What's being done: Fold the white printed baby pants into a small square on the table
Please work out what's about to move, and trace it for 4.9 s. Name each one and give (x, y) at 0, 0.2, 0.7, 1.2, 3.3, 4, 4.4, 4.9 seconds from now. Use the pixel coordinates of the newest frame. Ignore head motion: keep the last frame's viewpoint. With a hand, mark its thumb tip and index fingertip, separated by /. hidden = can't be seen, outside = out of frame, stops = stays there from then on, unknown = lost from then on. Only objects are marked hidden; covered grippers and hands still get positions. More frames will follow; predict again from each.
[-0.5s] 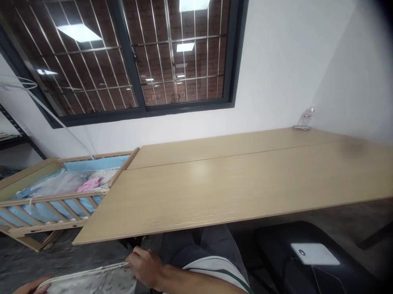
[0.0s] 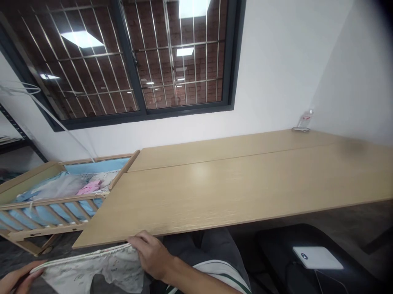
white printed baby pants: (92, 268) (102, 248) (177, 192) (187, 204) (181, 192) (172, 203) (171, 202) (171, 197)
right hand: (137, 247)/(125, 241) (147, 223)/(141, 216) (201, 160)/(201, 158) (201, 169)/(199, 166) unknown

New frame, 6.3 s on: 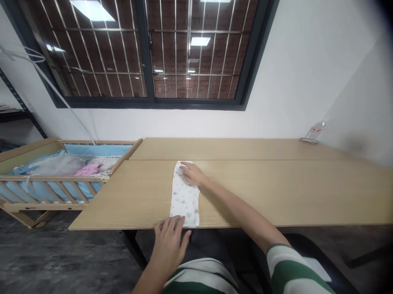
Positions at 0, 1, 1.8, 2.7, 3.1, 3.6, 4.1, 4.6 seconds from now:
white printed baby pants: (185, 196) (189, 196) (187, 181) (185, 183) (185, 188) stops
left hand: (186, 229)/(186, 218) (177, 221)/(182, 215) (183, 168)/(181, 164) (195, 214)/(190, 202) (196, 214)/(189, 199) (195, 213)/(189, 199) (177, 196)/(179, 198) (180, 192)/(179, 190)
right hand: (183, 174)/(179, 169) (205, 218)/(197, 216) (193, 169)/(194, 167) (177, 196)/(170, 188) (181, 180)/(176, 172) (180, 180)/(176, 173) (193, 207)/(189, 191) (196, 185)/(196, 187)

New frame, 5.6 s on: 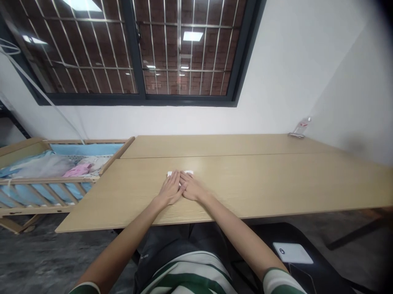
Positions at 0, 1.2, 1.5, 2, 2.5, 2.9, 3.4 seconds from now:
left hand: (185, 183)/(179, 170) (180, 186)/(177, 172) (174, 174)/(174, 174) (176, 189)/(173, 185) (182, 195)/(176, 188) (193, 205)/(186, 196) (193, 204)/(186, 190)
right hand: (180, 186)/(174, 174) (187, 183)/(181, 174) (186, 169)/(187, 161) (176, 176)/(178, 167) (177, 169)/(175, 164) (173, 197)/(165, 191) (178, 180)/(173, 172)

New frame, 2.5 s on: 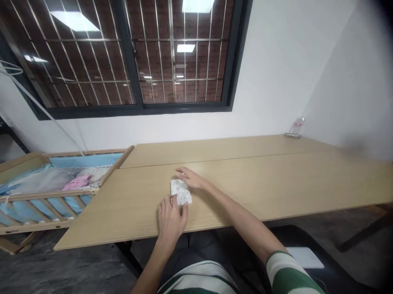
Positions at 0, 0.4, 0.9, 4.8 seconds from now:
white printed baby pants: (181, 192) (180, 190) (180, 192) (138, 225)
left hand: (184, 202)/(177, 196) (195, 212)/(187, 203) (195, 212)/(187, 197) (97, 195)/(97, 188)
right hand: (177, 176)/(175, 171) (175, 205)/(166, 199) (179, 187)/(173, 179) (184, 191)/(177, 179)

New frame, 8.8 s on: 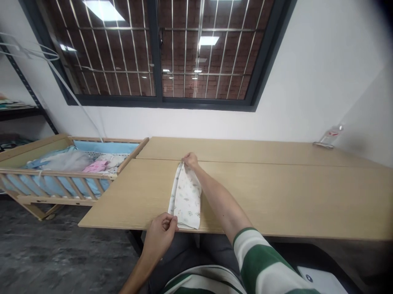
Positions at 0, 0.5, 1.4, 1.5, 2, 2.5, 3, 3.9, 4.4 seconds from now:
white printed baby pants: (186, 196) (184, 196) (183, 196) (184, 196) (184, 198) (185, 195) (193, 209) (191, 189) (191, 188)
left hand: (177, 214)/(177, 223) (175, 225)/(173, 220) (190, 241)/(189, 222) (190, 241)/(190, 222) (191, 242)/(191, 222) (167, 229)/(175, 224) (175, 238)/(180, 235) (185, 172)/(184, 169) (201, 215)/(193, 205)
right hand: (184, 160)/(185, 158) (178, 160)/(178, 161) (175, 186)/(172, 177) (176, 179)/(175, 171) (181, 174)/(177, 167) (190, 237)/(186, 224) (209, 240)/(201, 236) (197, 173)/(197, 169) (177, 204)/(168, 196)

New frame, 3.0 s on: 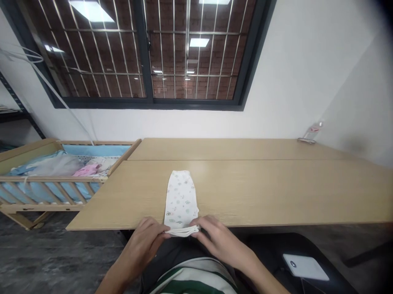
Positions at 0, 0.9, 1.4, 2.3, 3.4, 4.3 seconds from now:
white printed baby pants: (182, 204) (183, 187) stops
left hand: (164, 233)/(170, 230) (176, 170)/(175, 168) (191, 211)/(184, 202) (180, 207)/(180, 198) (172, 183)/(171, 185) (192, 188)/(180, 178)
right hand: (195, 233)/(189, 229) (188, 172)/(188, 168) (167, 202)/(159, 195) (183, 179)/(180, 174) (191, 182)/(193, 184) (182, 191)/(179, 180)

